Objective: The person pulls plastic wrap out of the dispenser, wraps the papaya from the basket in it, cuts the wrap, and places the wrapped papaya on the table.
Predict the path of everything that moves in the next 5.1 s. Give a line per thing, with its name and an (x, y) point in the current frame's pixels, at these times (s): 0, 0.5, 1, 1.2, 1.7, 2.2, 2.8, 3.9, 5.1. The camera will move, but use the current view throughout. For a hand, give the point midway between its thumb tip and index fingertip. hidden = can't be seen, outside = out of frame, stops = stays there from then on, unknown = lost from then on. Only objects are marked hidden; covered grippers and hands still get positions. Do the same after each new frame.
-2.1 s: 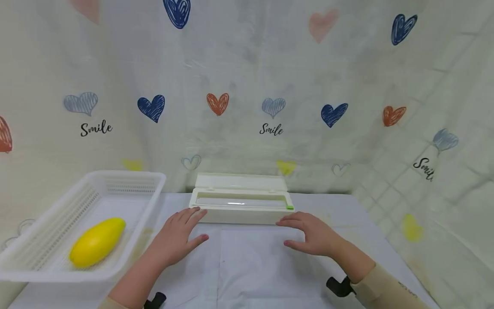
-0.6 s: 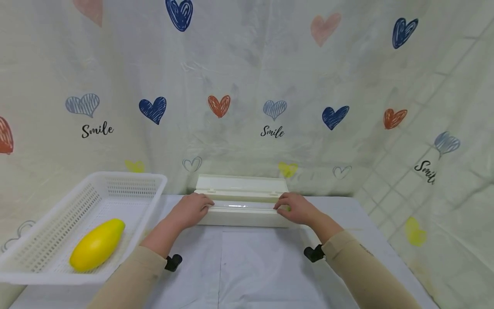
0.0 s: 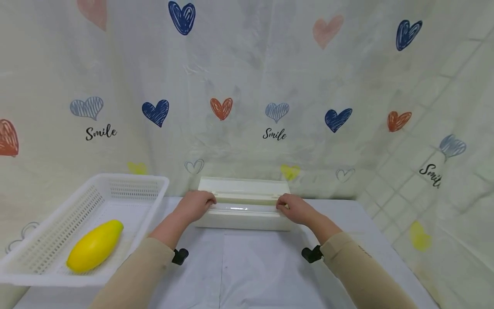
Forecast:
clear plastic wrap sheet: (245, 207) (246, 206) (245, 204) (245, 203) (246, 202) (247, 201) (246, 202) (247, 196) (247, 192)
left hand: (220, 204) (220, 203) (219, 201) (218, 200) (217, 198) (218, 194) (218, 197) (218, 188) (215, 179)
right hand: (284, 209) (285, 209) (284, 205) (285, 203) (287, 199) (289, 197) (289, 204) (292, 189) (293, 178)

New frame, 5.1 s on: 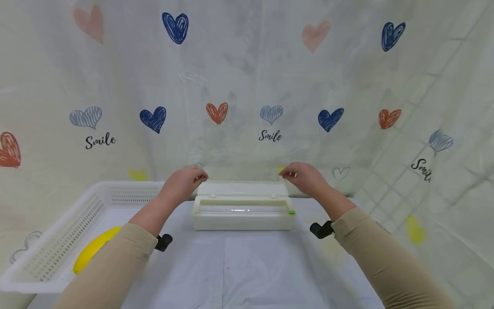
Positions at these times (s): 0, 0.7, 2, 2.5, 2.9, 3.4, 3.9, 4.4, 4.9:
clear plastic wrap sheet: (244, 192) (244, 188) (245, 180) (245, 177) (244, 175) (245, 175) (246, 176) (248, 184) (248, 218)
left hand: (212, 181) (211, 172) (211, 153) (210, 148) (209, 145) (207, 144) (207, 146) (203, 170) (200, 237)
right hand: (289, 178) (290, 170) (293, 153) (295, 149) (297, 146) (299, 145) (307, 150) (316, 171) (321, 226)

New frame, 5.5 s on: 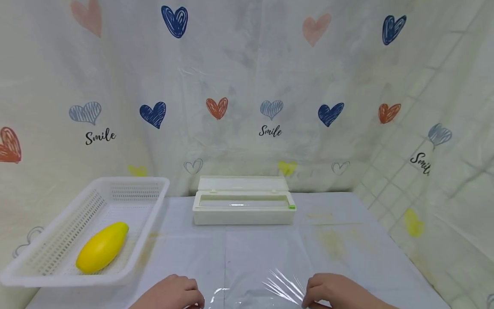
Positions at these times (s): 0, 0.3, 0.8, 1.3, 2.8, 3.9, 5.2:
yellow papaya: (93, 247) (93, 247) (93, 247) (93, 247) (93, 247) (106, 242) (177, 233)
left hand: outside outside outside outside (127, 228) (125, 240) (190, 234)

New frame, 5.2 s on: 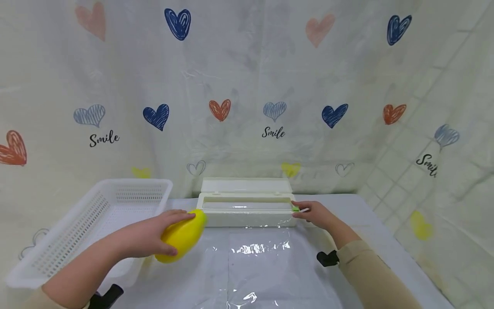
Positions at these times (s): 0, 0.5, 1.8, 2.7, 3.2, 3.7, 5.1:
yellow papaya: (181, 236) (227, 247) (249, 245) stops
clear plastic wrap sheet: (250, 262) (250, 262) (250, 262) (250, 262) (250, 262) (250, 262) (250, 249)
left hand: (193, 236) (232, 251) (258, 246) (244, 246) (219, 292) outside (208, 266)
right hand: (298, 210) (299, 210) (299, 209) (305, 217) (299, 260) (306, 308) (313, 277)

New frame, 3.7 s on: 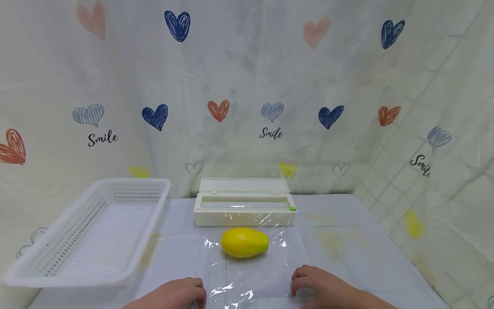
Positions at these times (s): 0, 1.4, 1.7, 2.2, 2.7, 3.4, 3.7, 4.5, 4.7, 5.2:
clear plastic wrap sheet: (248, 262) (247, 247) (248, 241) stops
left hand: outside (206, 264) (210, 251) (210, 232) (214, 226) (216, 237) (217, 237) (225, 232) (241, 244) (247, 243)
right hand: (302, 306) (309, 274) (306, 256) (298, 233) (295, 227) (290, 236) (289, 241) (294, 230) (275, 243) (258, 245)

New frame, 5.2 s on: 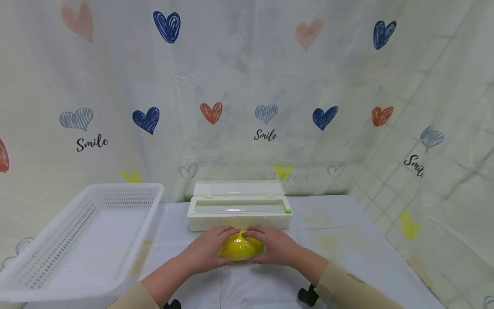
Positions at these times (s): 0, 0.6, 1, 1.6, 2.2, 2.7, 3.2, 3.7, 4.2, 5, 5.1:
yellow papaya: (240, 245) (240, 243) (240, 240) (241, 235) (242, 232) (241, 229) (240, 225) (242, 220) (242, 218) (240, 214) (240, 213)
clear plastic wrap sheet: (241, 242) (241, 239) (241, 236) (242, 233) (242, 230) (241, 226) (240, 224) (242, 219) (242, 217) (240, 213) (240, 213)
left hand: (242, 248) (240, 244) (237, 237) (243, 243) (244, 235) (242, 231) (239, 230) (240, 226) (241, 222) (237, 219) (236, 217)
right hand: (253, 250) (252, 245) (251, 241) (254, 233) (258, 223) (254, 233) (253, 227) (253, 219) (256, 219) stops

